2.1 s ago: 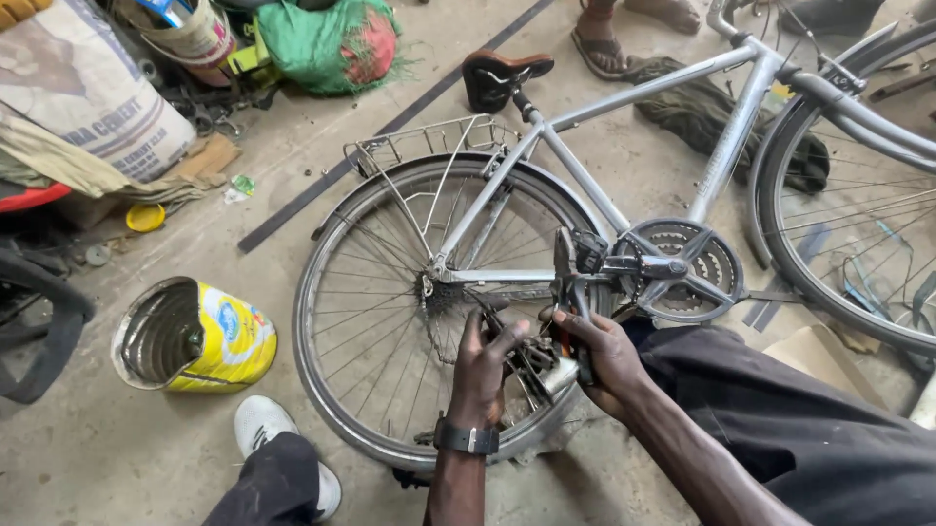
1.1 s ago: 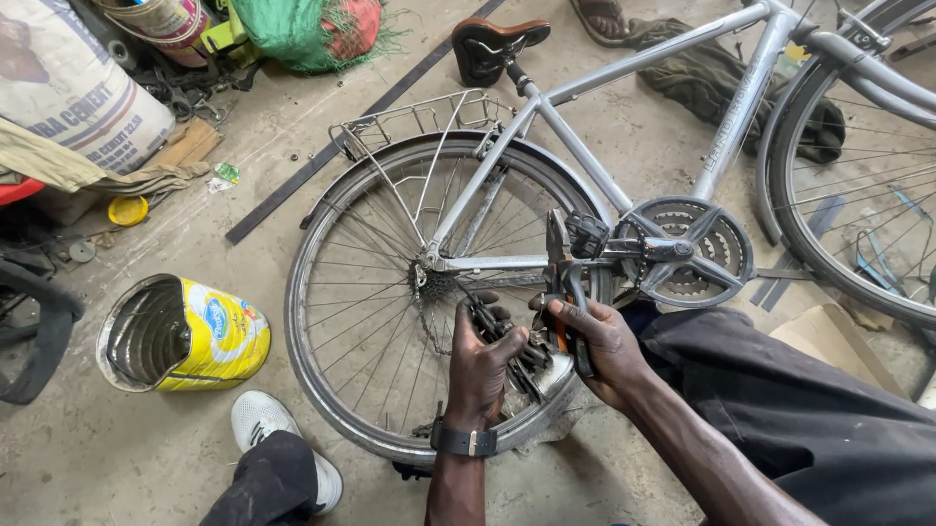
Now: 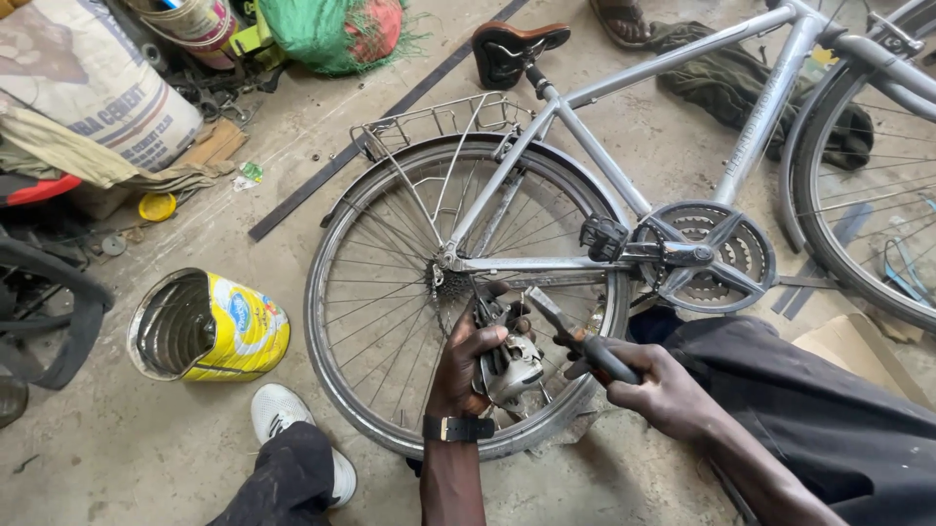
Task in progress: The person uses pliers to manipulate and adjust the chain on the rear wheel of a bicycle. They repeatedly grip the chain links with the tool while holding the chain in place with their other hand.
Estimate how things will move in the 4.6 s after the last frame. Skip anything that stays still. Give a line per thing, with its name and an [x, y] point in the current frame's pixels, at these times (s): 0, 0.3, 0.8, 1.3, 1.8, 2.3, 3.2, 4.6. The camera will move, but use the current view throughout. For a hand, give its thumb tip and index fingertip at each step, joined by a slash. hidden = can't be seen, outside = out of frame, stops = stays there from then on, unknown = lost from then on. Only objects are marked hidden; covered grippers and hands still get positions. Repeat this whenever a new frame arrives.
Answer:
pliers with grey and orange handles: [576, 336] [564, 346] [558, 343] [558, 343] [535, 371] [528, 380] [515, 395] [515, 407]
silver and black rear derailleur: [509, 358] [503, 360] [500, 366] [511, 367] [499, 397] [456, 411] [439, 429] [438, 436]
bicycle chain: [442, 317] [442, 317] [442, 317] [442, 317] [442, 317] [455, 456] [474, 418] [478, 418]
left hand: [501, 339]/[501, 285] [492, 340]/[507, 287] [490, 340]/[513, 294] [493, 332]/[495, 309] [491, 348]/[491, 347] [472, 364]/[475, 357] [460, 383]/[461, 355] [460, 393]/[457, 388]
right hand: [614, 395]/[576, 363] [606, 400]/[569, 392] [587, 397]/[589, 400] [592, 405]/[595, 410] [566, 421]/[560, 434] [565, 431]/[531, 424] [549, 443]/[525, 436] [512, 435]/[518, 437]

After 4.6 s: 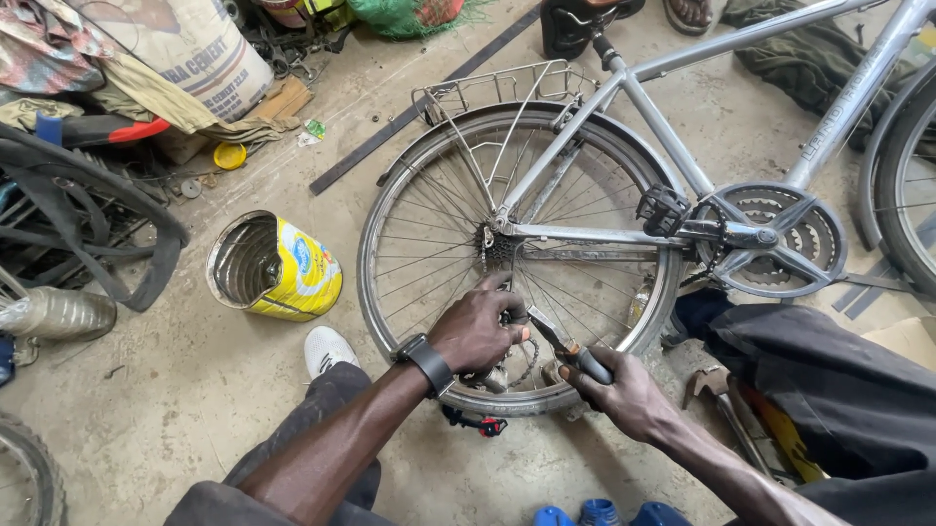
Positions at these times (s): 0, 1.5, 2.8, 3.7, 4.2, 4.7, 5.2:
pliers with grey and orange handles: [569, 352] [569, 359] [569, 356] [568, 360] [580, 361] [587, 331] [577, 334]
silver and black rear derailleur: [494, 368] [495, 370] [488, 371] [496, 371] [498, 363] [512, 365] [514, 369]
bicycle chain: [531, 359] [534, 360] [535, 362] [537, 361] [547, 354] [552, 357] [536, 369]
left hand: [519, 332]/[515, 328] [521, 334]/[520, 333] [522, 335]/[519, 331] [525, 337]/[522, 333] [522, 340]/[520, 336] [533, 345]/[532, 340] [527, 352]/[528, 342]
right hand: [565, 377]/[569, 381] [570, 390]/[582, 397] [573, 384]/[580, 391] [560, 386]/[571, 387] [578, 393]/[581, 397] [562, 339]/[575, 347] [542, 351]/[552, 354]

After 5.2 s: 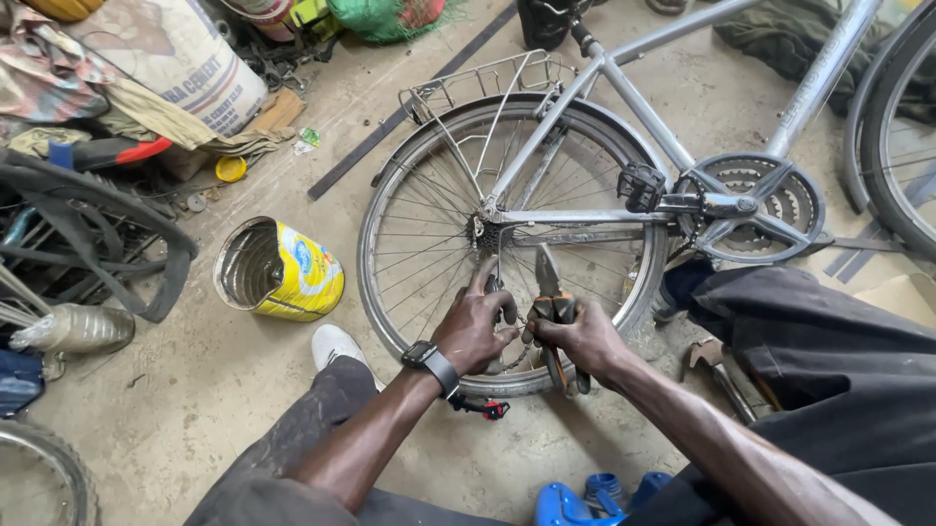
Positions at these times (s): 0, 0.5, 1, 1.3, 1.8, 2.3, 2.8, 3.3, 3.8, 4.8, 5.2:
pliers with grey and orange handles: [556, 311] [579, 314] [617, 393] [601, 401] [597, 389] [589, 384] [588, 383] [591, 381] [581, 398] [608, 431] [593, 452]
silver and black rear derailleur: [497, 348] [538, 328] [565, 279] [565, 276] [559, 271] [561, 273] [565, 276] [568, 278] [555, 301] [590, 347] [568, 344]
bicycle chain: [521, 348] [485, 282] stops
left hand: [510, 332]/[510, 322] [535, 319]/[540, 344] [558, 295]/[558, 291] [567, 306]/[560, 291] [558, 296]/[553, 285] [558, 301]/[551, 288] [557, 306]/[552, 288] [559, 308]/[554, 292] [540, 301]/[546, 319] [587, 336]/[569, 363] [564, 314]/[570, 337]
right hand: [523, 329]/[533, 332] [553, 336]/[559, 326] [598, 417]/[603, 377] [604, 399]/[601, 405] [620, 429]/[590, 406] [615, 423]/[579, 395] [608, 418]/[585, 400] [606, 408]/[581, 388] [584, 416]/[570, 418] [617, 464]/[604, 458] [607, 488]/[585, 480]

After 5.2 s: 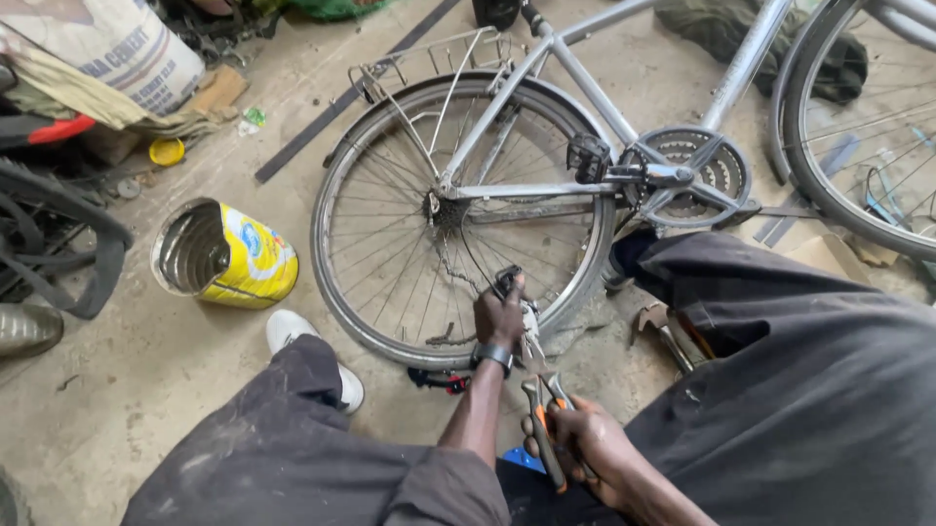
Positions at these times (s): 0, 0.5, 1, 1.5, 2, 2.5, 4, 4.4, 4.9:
pliers with grey and orange handles: [544, 397] [577, 404] [595, 405] [568, 406] [568, 400] [533, 424] [518, 379] [518, 355] [506, 346]
silver and black rear derailleur: [522, 307] [553, 318] [565, 322] [535, 318] [533, 292] [514, 313] [506, 293] [517, 291] [514, 290]
left hand: [517, 279]/[523, 301] [549, 290]/[550, 313] [559, 291]/[560, 319] [527, 287]/[534, 301] [512, 260]/[524, 276] [495, 285]/[496, 307] [483, 256]/[505, 277] [493, 255]/[513, 274] [488, 247]/[513, 273]
right hand: [557, 429]/[537, 424] [592, 430]/[570, 440] [606, 449]/[625, 449] [578, 429]/[568, 442] [573, 415]/[563, 416] [536, 445]/[522, 452] [535, 404]/[520, 411] [535, 394]/[514, 385] [522, 387]/[501, 377]

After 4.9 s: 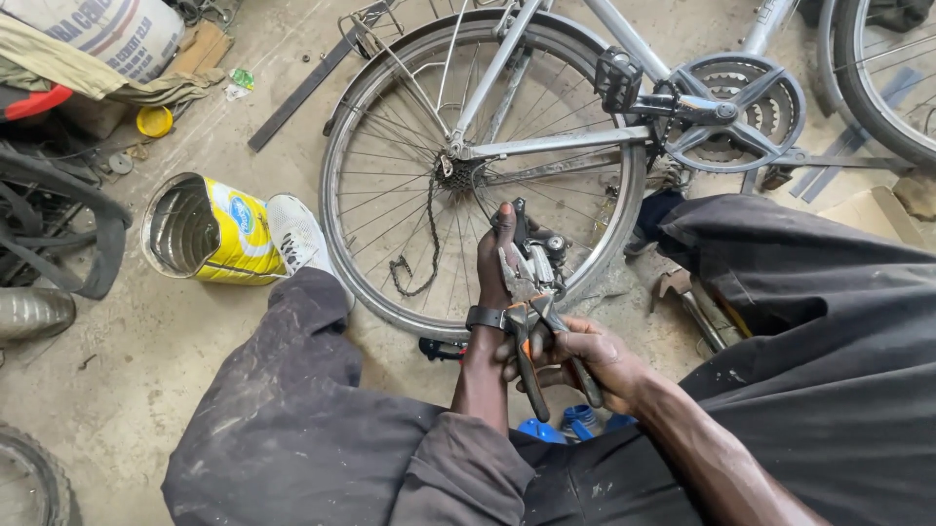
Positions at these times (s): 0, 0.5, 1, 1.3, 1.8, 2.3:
pliers with grey and orange handles: [532, 314] [537, 319] [531, 319] [557, 315] [563, 291] [564, 288]
left hand: [505, 204]/[534, 232] [507, 208]/[531, 231] [519, 210]/[536, 230] [525, 215]/[524, 210] [527, 252]/[524, 219] [533, 252]/[536, 211]
right hand: [552, 359]/[528, 348] [563, 368]/[534, 350] [560, 367]/[529, 351] [579, 345]/[569, 340] [591, 346]/[565, 330] [604, 325]/[575, 313]

